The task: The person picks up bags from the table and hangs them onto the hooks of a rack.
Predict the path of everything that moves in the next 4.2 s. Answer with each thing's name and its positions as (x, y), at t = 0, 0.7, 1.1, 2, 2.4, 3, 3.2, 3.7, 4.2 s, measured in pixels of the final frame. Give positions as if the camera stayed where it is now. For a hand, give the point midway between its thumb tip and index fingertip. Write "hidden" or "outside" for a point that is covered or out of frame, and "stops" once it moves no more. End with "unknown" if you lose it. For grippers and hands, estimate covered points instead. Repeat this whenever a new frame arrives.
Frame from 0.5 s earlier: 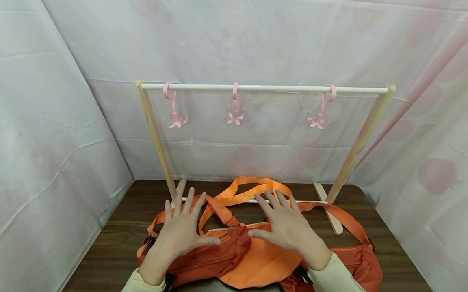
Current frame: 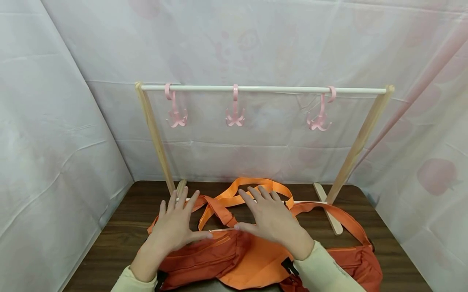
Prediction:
rust-red waist bag: (201, 260) (201, 260) (201, 260) (201, 260) (195, 264) (198, 265) (198, 265) (197, 268) (199, 275)
left hand: (204, 212) (183, 206) (180, 208) (178, 217) (176, 216) (171, 219) (167, 215) (161, 199) (159, 195)
right hand: (235, 209) (222, 203) (213, 202) (209, 207) (212, 210) (215, 198) (217, 194) (218, 186) (211, 190)

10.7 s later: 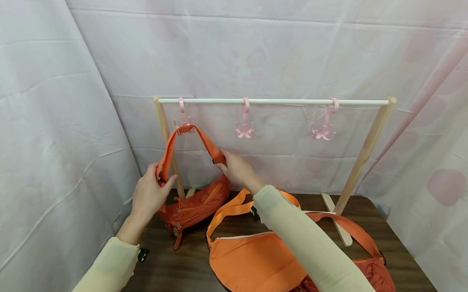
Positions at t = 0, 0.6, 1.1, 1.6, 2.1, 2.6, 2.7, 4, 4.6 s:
rust-red waist bag: (196, 206) (198, 204) (205, 200) stops
left hand: (166, 172) (166, 175) (164, 176) (168, 181) (181, 188) (211, 197) (219, 199) (244, 202) (243, 207)
right hand: (214, 158) (226, 164) (238, 170) (251, 175) (263, 179) (270, 182) (271, 182) (278, 192) (276, 196)

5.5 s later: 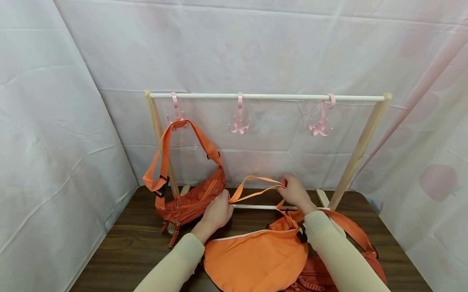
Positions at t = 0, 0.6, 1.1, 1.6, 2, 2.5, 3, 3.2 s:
bright orange crescent bag: (255, 259) (256, 258) (255, 255) (251, 254) (250, 246) (247, 238) (246, 224) (244, 217)
left hand: (228, 205) (219, 193) (212, 187) (214, 186) (208, 183) (202, 172) (198, 159) (195, 152)
right hand: (282, 189) (276, 176) (271, 181) (276, 176) (276, 168) (279, 162) (281, 153) (281, 149)

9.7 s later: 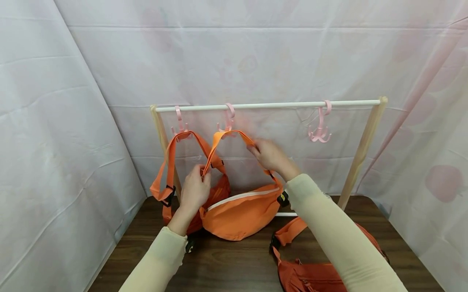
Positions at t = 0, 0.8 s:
left hand: (207, 169) (222, 135)
right hand: (250, 151) (237, 132)

